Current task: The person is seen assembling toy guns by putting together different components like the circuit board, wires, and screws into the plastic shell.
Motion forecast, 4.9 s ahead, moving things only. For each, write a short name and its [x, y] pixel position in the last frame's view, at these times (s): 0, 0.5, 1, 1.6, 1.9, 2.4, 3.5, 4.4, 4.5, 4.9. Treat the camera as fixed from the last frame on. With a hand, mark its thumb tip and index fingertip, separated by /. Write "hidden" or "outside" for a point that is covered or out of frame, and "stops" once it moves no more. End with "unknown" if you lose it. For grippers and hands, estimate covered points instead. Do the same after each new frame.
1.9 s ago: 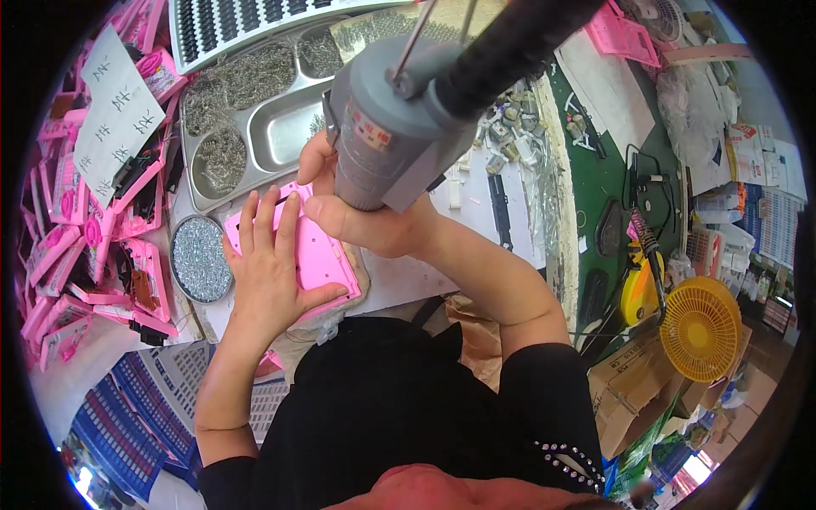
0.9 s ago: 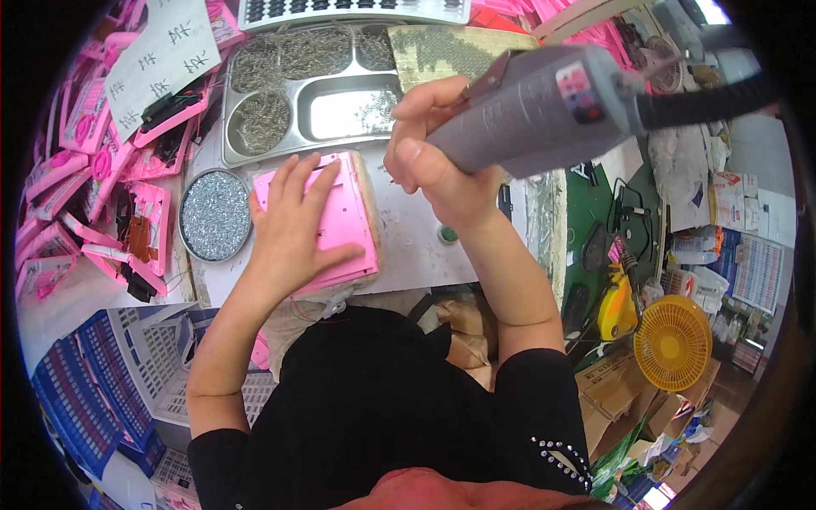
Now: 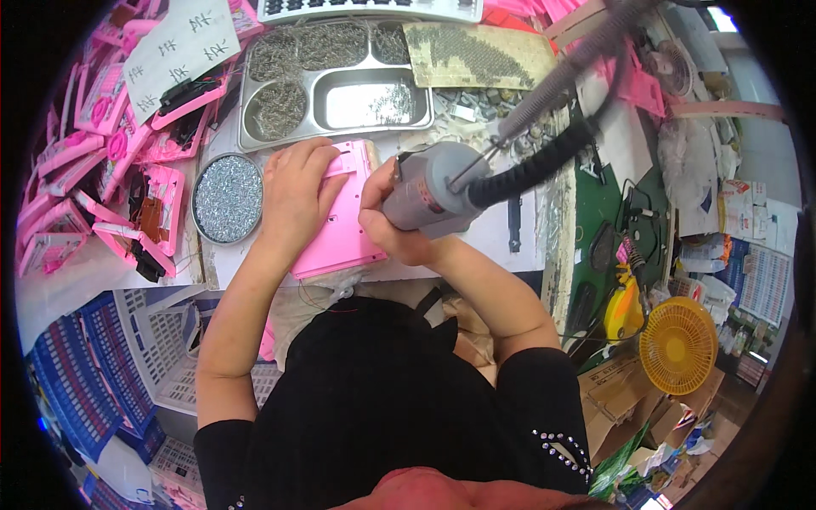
gray electric screwdriver: [431, 189] [552, 55] [463, 39] outside stops
closed pink toy shell: [334, 214] [239, 245] [245, 376] [214, 373] hidden hidden hidden hidden hidden hidden
open pink toy shell with circuit board and wires: [133, 250] [133, 250] [133, 250] [126, 291] [238, 309] [332, 207] stops
left hand: [340, 178]/[335, 150] [238, 215]/[217, 190] [235, 390]/[235, 400] [124, 283]/[111, 280] [213, 376]/[188, 291] [331, 279]/[329, 265] [319, 289]/[317, 277] [357, 258]/[356, 246] [359, 257]/[358, 244] [358, 263]/[361, 251]
right hand: [359, 220]/[365, 196] [459, 95]/[476, 51] [418, 84]/[428, 44] [398, 161]/[446, 90] [280, 363]/[221, 285] [372, 190]/[392, 195] [385, 198]/[384, 210] [380, 258]/[375, 244] [379, 260]/[372, 245] [389, 256]/[380, 247]

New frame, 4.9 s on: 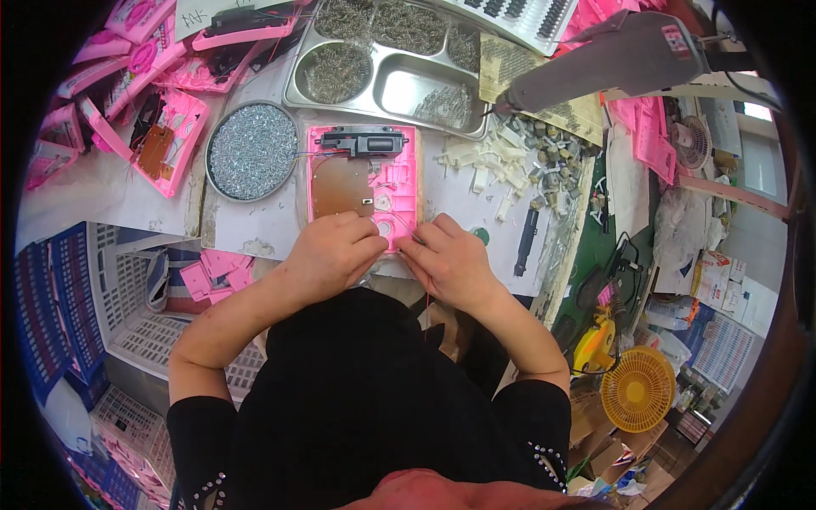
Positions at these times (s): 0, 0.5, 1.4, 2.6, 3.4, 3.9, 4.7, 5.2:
white plastic latch piece: hidden hidden hidden hidden hidden hidden [463, 168] [492, 167]
left hand: [374, 255]/[382, 244] [373, 257]/[383, 247] [367, 281]/[382, 270] [319, 263]/[318, 250] [316, 266]/[314, 254] [315, 262]/[315, 251] [351, 176]/[353, 166] [403, 73]/[407, 69]
right hand: [407, 255]/[402, 244] [406, 255]/[401, 242] [388, 308]/[369, 275] [515, 108]/[515, 106] [553, 57]/[559, 48] [384, 239]/[389, 232] [473, 173]/[472, 160] [479, 172]/[492, 157]

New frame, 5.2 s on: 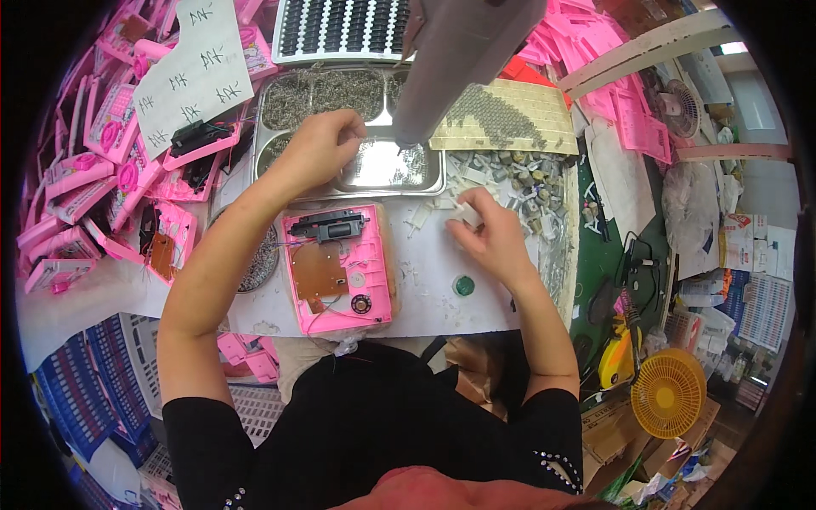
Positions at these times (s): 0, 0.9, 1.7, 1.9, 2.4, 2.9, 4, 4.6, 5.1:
white plastic latch piece: [462, 213] [394, 149] [366, 189] [384, 165] [361, 179] [373, 175] [357, 306] [383, 284] [362, 278]
left hand: [355, 143]/[359, 137] [355, 165]/[353, 154] [354, 153]/[337, 185] [343, 152]/[341, 171] [357, 139]/[330, 168] [346, 154]/[333, 171] [339, 286]/[361, 295] [334, 300]/[328, 265] [340, 298]/[340, 275]
right hand: [450, 222]/[460, 203] [370, 154]/[384, 163] [354, 188]/[362, 174] [351, 180]/[361, 177] [367, 184]/[355, 168] [354, 184]/[363, 171] [386, 320]/[365, 299] [398, 299]/[391, 275] [389, 288]/[373, 276]

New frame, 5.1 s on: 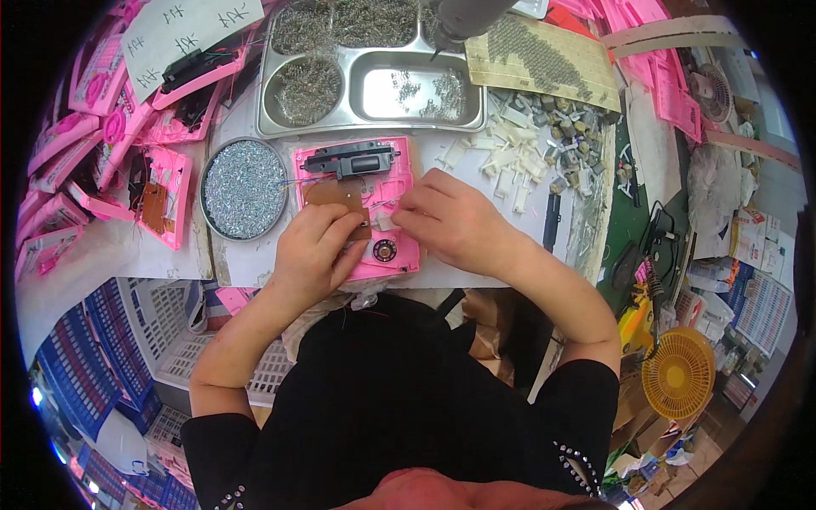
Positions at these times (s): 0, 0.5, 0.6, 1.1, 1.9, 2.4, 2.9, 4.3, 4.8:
small gray motor: hidden hidden hidden hidden hidden [502, 196] [550, 194] [523, 224] [498, 233]
left hand: [357, 244]/[359, 217] [366, 245]/[381, 219] [368, 231]/[369, 208] [368, 205]/[361, 204] [369, 237]/[372, 223] [477, 208]/[484, 192] [523, 98]/[521, 92] [624, 108]/[618, 96] [427, 251]/[440, 243]
right hand: [415, 234]/[398, 219] [419, 239]/[415, 220] [447, 226]/[447, 211] [485, 173]/[486, 166] [542, 136]/[551, 122] [496, 217]/[508, 186] [550, 211]/[547, 174] [517, 244]/[519, 211] [495, 241]/[499, 216]

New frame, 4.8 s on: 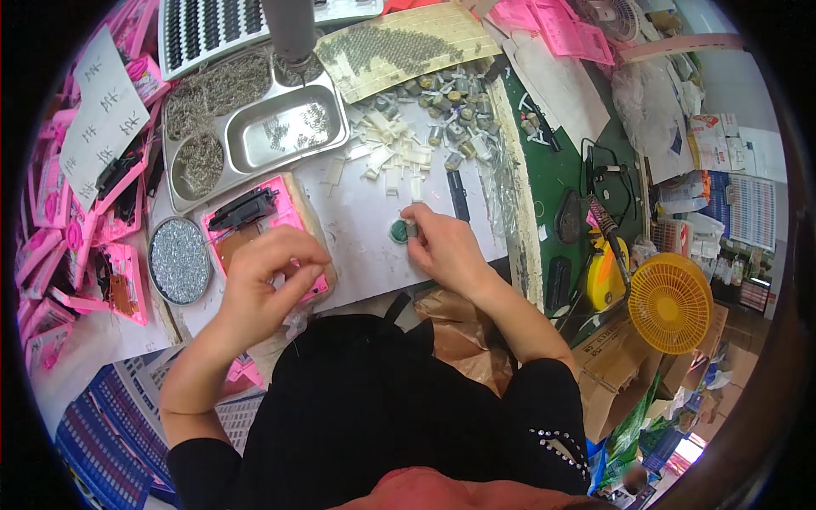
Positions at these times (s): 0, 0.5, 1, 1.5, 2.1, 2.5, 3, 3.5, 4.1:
small gray motor: [411, 229] [382, 259] [355, 269] [353, 282] [326, 298] [310, 293] [316, 268] [292, 233] [294, 224]
left hand: [314, 269]/[323, 258] [345, 298]/[346, 286] [342, 289]/[330, 264] [337, 296]/[325, 278] [314, 300]/[302, 291] [302, 295]/[293, 289] [273, 238]/[265, 230] [240, 253]/[236, 248] [228, 248]/[213, 235]
right hand: [411, 238]/[406, 213] [392, 271]/[374, 239] [364, 277]/[341, 251] [356, 297]/[344, 260] [343, 301]/[315, 288] [328, 298]/[308, 286] [337, 277]/[319, 264] [303, 235]/[294, 216] [305, 229]/[299, 213]

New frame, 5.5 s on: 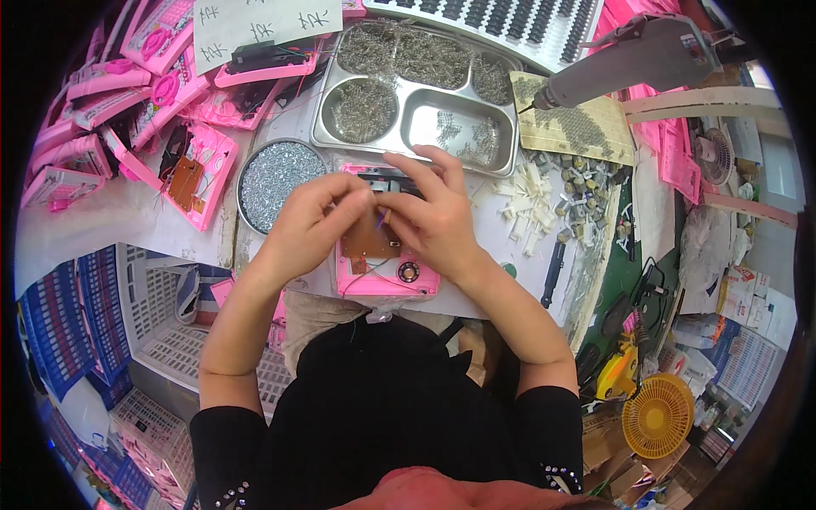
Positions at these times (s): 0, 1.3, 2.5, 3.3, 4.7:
left hand: [364, 200]/[366, 204] [334, 194]/[331, 189] [334, 193]/[331, 196] [336, 200]/[336, 201] [359, 247]/[362, 239]
right hand: [391, 214]/[388, 199] [413, 220]/[416, 209] [417, 220]/[419, 209] [432, 224]/[432, 206] [435, 230]/[433, 211]

